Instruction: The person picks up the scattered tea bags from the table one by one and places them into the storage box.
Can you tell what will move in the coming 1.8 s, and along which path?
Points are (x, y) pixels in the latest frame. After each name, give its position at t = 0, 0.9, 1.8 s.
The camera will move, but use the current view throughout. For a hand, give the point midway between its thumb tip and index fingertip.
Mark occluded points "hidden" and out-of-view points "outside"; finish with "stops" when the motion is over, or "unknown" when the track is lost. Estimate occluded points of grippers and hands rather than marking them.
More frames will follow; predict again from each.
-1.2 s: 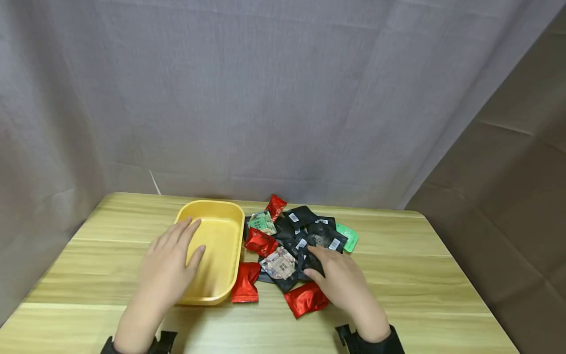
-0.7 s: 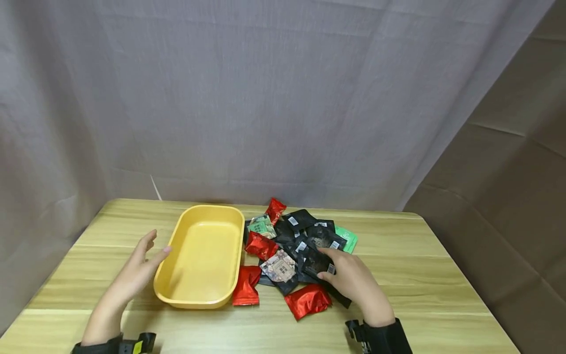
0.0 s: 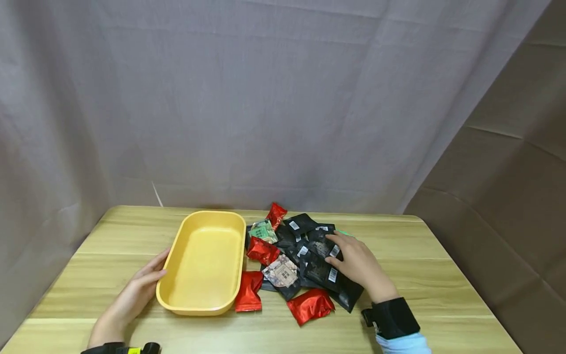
right hand: (336, 246) (333, 245) (327, 239)

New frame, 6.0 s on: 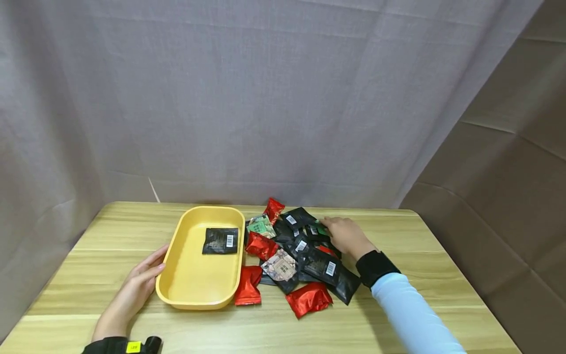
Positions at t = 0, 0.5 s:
black tea bag with barcode: (317, 231) (297, 217)
right hand: (335, 225) (315, 225)

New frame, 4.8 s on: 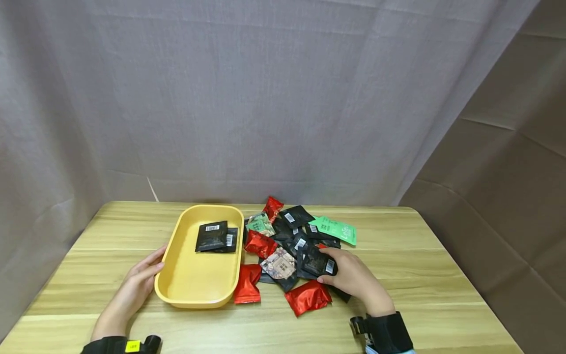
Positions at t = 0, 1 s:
black tea bag with barcode: (319, 263) (311, 254)
right hand: (327, 262) (318, 252)

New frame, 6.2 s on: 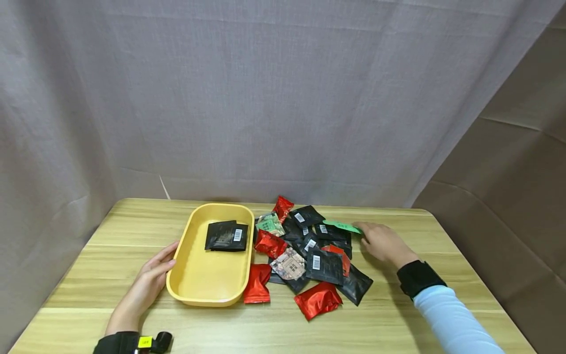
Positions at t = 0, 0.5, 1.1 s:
long green tea packet: (342, 226) (345, 222) (269, 218)
right hand: (366, 230) (363, 224) (298, 216)

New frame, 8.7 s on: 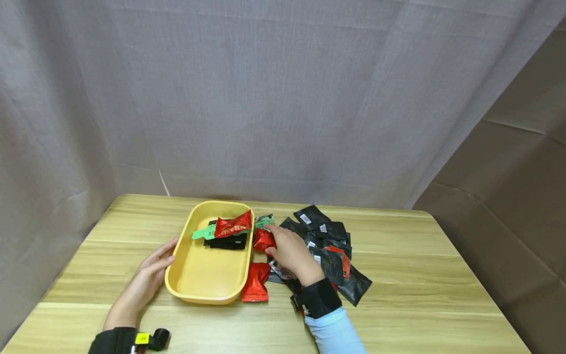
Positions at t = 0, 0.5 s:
red foil tea packet: (264, 240) (267, 225)
right hand: (274, 236) (278, 219)

